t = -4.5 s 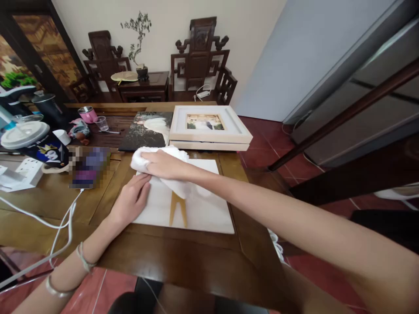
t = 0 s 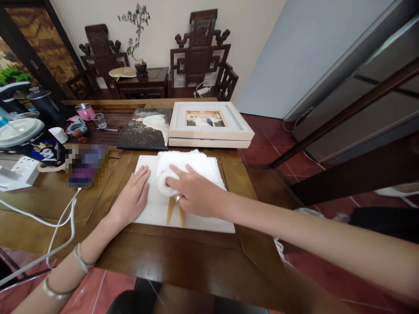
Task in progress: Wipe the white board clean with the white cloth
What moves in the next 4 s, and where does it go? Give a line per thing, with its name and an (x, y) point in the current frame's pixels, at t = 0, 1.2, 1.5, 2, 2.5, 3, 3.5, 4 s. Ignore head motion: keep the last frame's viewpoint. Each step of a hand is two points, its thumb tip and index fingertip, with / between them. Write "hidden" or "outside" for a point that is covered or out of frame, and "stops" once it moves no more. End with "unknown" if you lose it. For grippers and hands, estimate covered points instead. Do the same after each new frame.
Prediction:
white cloth: (187, 173) (164, 184) (179, 218) (168, 166) (211, 173) (222, 222) (212, 167) hidden
left hand: (149, 184)/(153, 171) (128, 173)/(136, 161) (142, 179)/(144, 165) (148, 185)/(156, 172) (147, 186)/(151, 174) (149, 186)/(153, 173) stops
right hand: (180, 194)/(166, 188) (147, 214)/(136, 201) (176, 261)/(162, 250) (152, 166)/(146, 169) (196, 163)/(193, 167) (245, 252)/(214, 257) (207, 184)/(194, 181) unknown

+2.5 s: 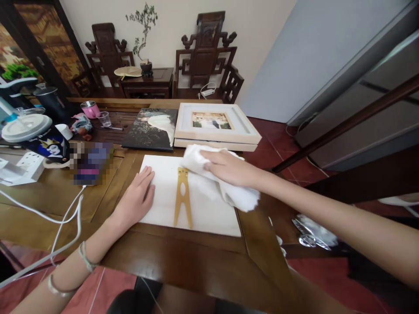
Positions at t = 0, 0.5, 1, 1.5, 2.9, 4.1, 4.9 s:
white cloth: (219, 174) (231, 224) (220, 169) hidden (228, 214) (194, 179) (191, 218)
right hand: (204, 165)/(201, 169) (257, 256)/(224, 260) (215, 186)/(201, 183) unknown

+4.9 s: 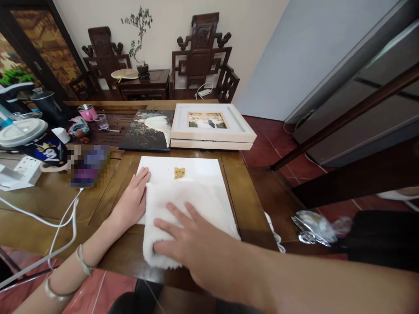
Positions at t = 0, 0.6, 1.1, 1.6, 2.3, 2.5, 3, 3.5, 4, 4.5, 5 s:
white cloth: (187, 218) (164, 197) (181, 170) (196, 187) (222, 215) (212, 175) (224, 193) (219, 180) (209, 236) (201, 168) (190, 215)
right hand: (185, 258)/(155, 251) (148, 226)/(140, 226) (187, 184)/(162, 185) unknown

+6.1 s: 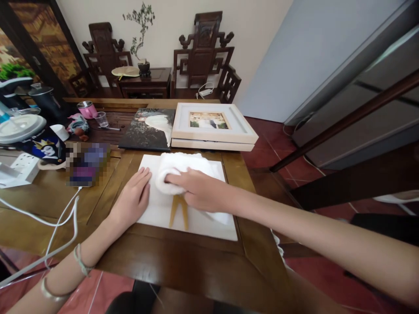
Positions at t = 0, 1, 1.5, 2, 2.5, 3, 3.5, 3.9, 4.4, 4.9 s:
white cloth: (185, 174) (226, 217) (223, 169) (231, 225) (226, 170) (226, 189) (202, 215) (193, 179) (195, 216) (186, 167)
right hand: (191, 192)/(168, 190) (233, 250)/(202, 245) (233, 181)/(203, 179) (272, 256)/(236, 266) (236, 183)/(208, 181) (257, 204)/(225, 212) (192, 258)/(167, 240) (193, 201)/(167, 197) (185, 262)/(172, 250) (168, 184)/(159, 178)

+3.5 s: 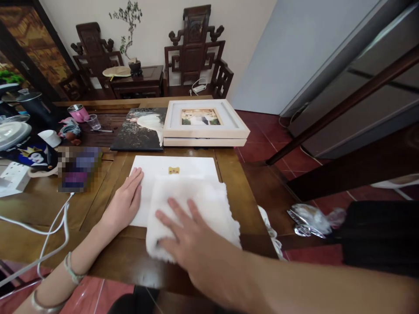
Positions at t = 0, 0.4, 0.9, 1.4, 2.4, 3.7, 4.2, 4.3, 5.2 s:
white cloth: (192, 215) (181, 180) (186, 217) (175, 167) (158, 199) (220, 214) (215, 172) (221, 191) (225, 209)
left hand: (142, 187)/(146, 172) (140, 188)/(146, 174) (139, 188)/(145, 174) (138, 189)/(145, 173) (110, 180)/(127, 159) (145, 188)/(146, 175) stops
right hand: (182, 261)/(157, 243) (182, 202)/(157, 200) (175, 265)/(162, 253) (157, 186)/(149, 180) (136, 235)/(133, 228) (236, 250)/(206, 251) (225, 196)/(197, 192) (236, 222)/(201, 222) (242, 243)/(208, 242)

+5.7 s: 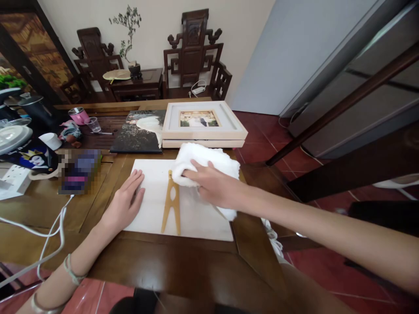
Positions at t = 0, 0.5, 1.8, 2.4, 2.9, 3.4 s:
white cloth: (208, 173) (179, 218) (216, 199) (126, 276) hidden (224, 236)
white photo board with yellow stand: (176, 198) (176, 198) hidden hidden hidden (113, 311)
right hand: (206, 186)/(181, 178) (181, 255)/(158, 253) (219, 236)/(183, 218) outside unknown

